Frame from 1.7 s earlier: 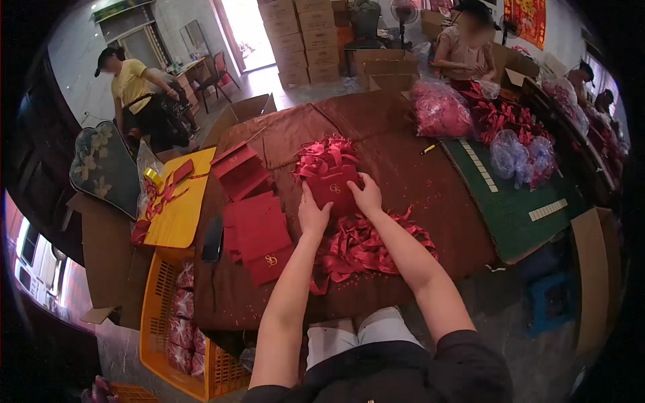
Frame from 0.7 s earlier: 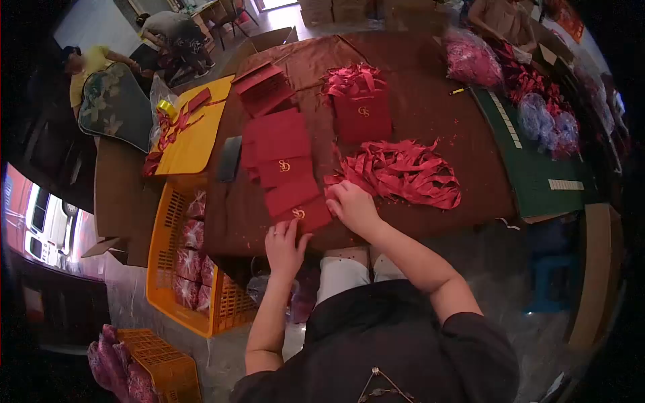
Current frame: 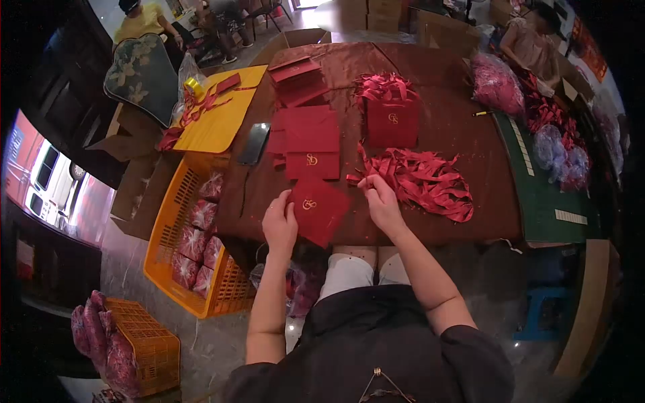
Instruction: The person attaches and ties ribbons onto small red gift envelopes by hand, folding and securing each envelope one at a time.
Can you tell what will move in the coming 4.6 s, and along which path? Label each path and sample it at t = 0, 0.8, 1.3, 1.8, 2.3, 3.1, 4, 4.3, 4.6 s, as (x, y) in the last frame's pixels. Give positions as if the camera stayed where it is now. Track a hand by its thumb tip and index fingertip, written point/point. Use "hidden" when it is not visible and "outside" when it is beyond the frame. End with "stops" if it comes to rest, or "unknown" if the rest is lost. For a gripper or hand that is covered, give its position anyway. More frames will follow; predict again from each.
red gift bag with gold logo: (319, 211) (331, 215) (337, 210) (339, 206) (335, 206) (348, 209) (347, 216) stops
red satin ribbon: (355, 180) (349, 189) (355, 186) hidden hidden (339, 215) (333, 196) (334, 198) (345, 205)
left hand: (291, 203)/(289, 192) (319, 206)/(313, 192) (328, 210)/(323, 197) (333, 217)/(327, 206) (337, 227)/(330, 212) (329, 218)/(333, 214) (329, 220)/(316, 206) (333, 223)/(320, 210) (333, 223)/(317, 214)
right hand: (368, 188)/(361, 185) (338, 200)/(338, 194) (340, 200)/(342, 197) (340, 208)/(342, 207) (342, 214)/(341, 214) (349, 223)/(349, 215) (360, 192)/(362, 186) (371, 257)/(358, 252) (380, 247)/(383, 242)

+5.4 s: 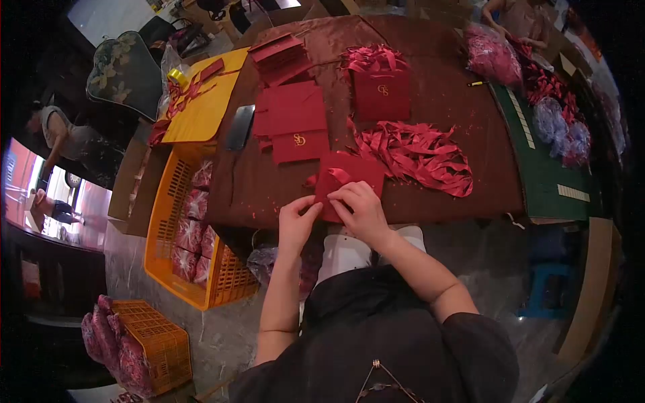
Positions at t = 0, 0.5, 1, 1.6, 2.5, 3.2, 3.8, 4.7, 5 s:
red gift bag with gold logo: (350, 183) (348, 180) (342, 170) (330, 173) (350, 187) (357, 219) (365, 228) (372, 231) (368, 217)
red satin ribbon: (336, 175) (334, 176) (315, 180) (309, 187) (335, 189) (329, 194) (340, 210) (339, 214) (330, 204)
red satin ribbon: hidden hidden hidden hidden hidden hidden (474, 186) (451, 110) (444, 117)
left hand: (319, 204)/(319, 198) (319, 208)/(315, 197) (326, 216)/(324, 201) (332, 227)/(330, 207) (323, 219)/(323, 209) (334, 217)/(321, 202) (344, 229)/(337, 224) (349, 229)/(343, 221) (342, 221)/(335, 207)
right hand: (336, 202)/(335, 196) (332, 210)/(333, 203) (334, 211)/(335, 205) (337, 217)/(337, 209) (364, 225)/(368, 216) (377, 200)/(382, 196) (481, 184)/(483, 186) (450, 81)/(450, 74) (446, 97)/(437, 85)

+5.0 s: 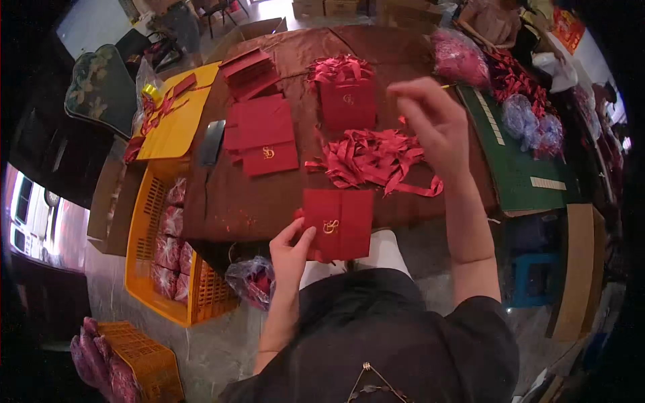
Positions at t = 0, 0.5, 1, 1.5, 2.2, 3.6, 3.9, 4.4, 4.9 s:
red gift bag with gold logo: (338, 224) (325, 225) (324, 225) (325, 226) (339, 229) (347, 216) (335, 198) stops
red satin ribbon: (299, 214) (292, 212) (294, 215) (300, 224) hidden (317, 236) hidden hidden hidden
red satin ribbon: (402, 121) (362, 197) (361, 205) (363, 210) (368, 218) (338, 199) (316, 183) (325, 182) (331, 181)
left hand: (313, 229)/(305, 216) (309, 227)/(301, 211) (315, 227)/(304, 213) (321, 237)/(312, 221) (357, 200)/(355, 191) (278, 214)/(261, 200) (319, 210)/(304, 195) (317, 213)/(304, 192) (318, 213)/(301, 204)
right hand: (403, 101)/(394, 91) (325, 213)/(324, 206) (322, 220)/(321, 213) (324, 233)/(320, 225) (336, 225)/(335, 222) (354, 180)/(359, 185) (345, 168)/(348, 164) (376, 235)/(361, 226) (382, 230)/(368, 224)

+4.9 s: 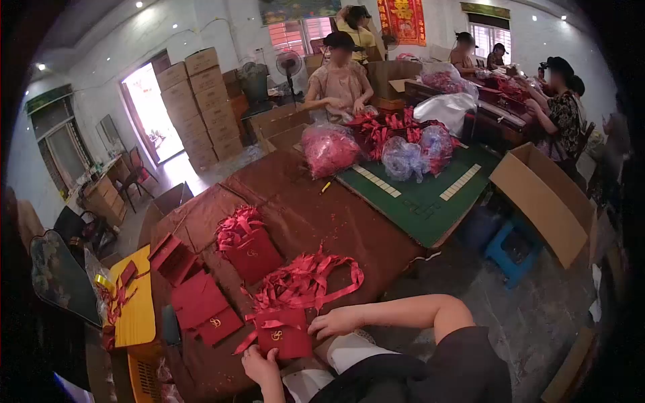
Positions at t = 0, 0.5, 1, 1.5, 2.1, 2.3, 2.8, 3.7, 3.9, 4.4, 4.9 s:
red gift bag with gold logo: (283, 333) (284, 332) (276, 333) (276, 330) (270, 332) (279, 336) (308, 348) (256, 259) (257, 256) (253, 261) (253, 261)
red satin ribbon: (270, 323) (271, 325) (261, 332) (261, 333) (261, 339) (267, 343) (287, 351) (245, 240) (246, 241) hidden hidden
left hand: (276, 350)/(258, 350) (274, 350)/(258, 348) (267, 355)/(262, 352) (268, 357)/(262, 354) (273, 369)/(271, 360) (272, 368)/(270, 364) (263, 378)/(262, 377) (264, 371)/(255, 367) (254, 365)/(247, 362) (234, 331)/(229, 315) (217, 341)/(216, 332)
right hand: (332, 336)/(318, 339) (323, 336)/(317, 335) (275, 348)/(268, 344) (275, 355)/(270, 351) (278, 358)/(281, 355) (281, 367)/(284, 363) (294, 321)/(292, 318) (267, 245)/(268, 240) (271, 248)/(277, 236) (314, 309)/(312, 305) (305, 310)/(295, 310)

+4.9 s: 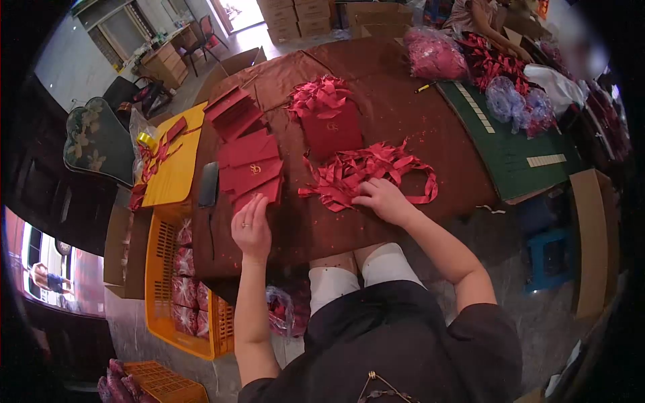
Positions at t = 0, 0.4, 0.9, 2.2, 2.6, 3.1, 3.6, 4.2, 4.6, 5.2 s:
red gift bag with gold logo: (256, 193) (292, 231) (314, 235) (318, 227) (319, 227) (324, 221) (328, 228) (339, 246) (330, 224) (328, 222)
red satin ribbon: (355, 198) (346, 176) (382, 184) (311, 230) (312, 230) (313, 230) (315, 230) (320, 231) (307, 197) (318, 208)
left hand: (260, 211)/(263, 201) (261, 215)/(265, 210) (295, 223)/(283, 216) (310, 244)/(305, 230) (311, 249)/(305, 234) (316, 248)/(306, 235) (307, 241)/(307, 231) (272, 240)/(274, 236) (314, 237)/(296, 223) (316, 234)/(294, 223)
right hand: (367, 204)/(358, 201) (354, 176)/(353, 169) (393, 183)/(391, 171) (313, 234)/(313, 231) (316, 236)/(317, 234) (317, 235)/(318, 232) (323, 236)/(318, 229) (335, 216)/(337, 213) (340, 198)/(342, 196) (370, 248)/(364, 246)

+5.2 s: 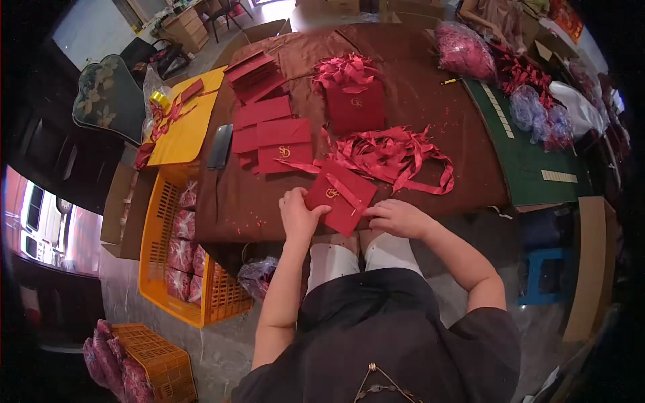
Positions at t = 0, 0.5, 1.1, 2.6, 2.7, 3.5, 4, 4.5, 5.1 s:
red gift bag with gold logo: (341, 197) (348, 191) (338, 180) (340, 197) (341, 203) (351, 241) (340, 225) (338, 217) (336, 221)
red satin ribbon: (333, 181) (323, 179) (307, 179) (330, 196) (333, 202) (318, 208) (309, 211) (308, 195) hidden
red satin ribbon: hidden hidden hidden hidden hidden hidden (431, 188) (408, 184) (399, 188)
left hand: (326, 208)/(305, 194) (315, 206)/(312, 199) (321, 211)/(316, 203) (321, 223)/(319, 220) (318, 224)/(312, 218) (334, 234)/(324, 221) (313, 220)/(308, 220) (313, 202)/(308, 199) (321, 211)/(316, 198)
right hand: (380, 230)/(374, 227) (328, 202)/(328, 195) (330, 205)/(332, 199) (349, 232)/(348, 206) (357, 229)/(356, 211) (363, 231)/(374, 222) (394, 201)/(392, 189) (370, 210)/(369, 204) (339, 205)/(340, 199)

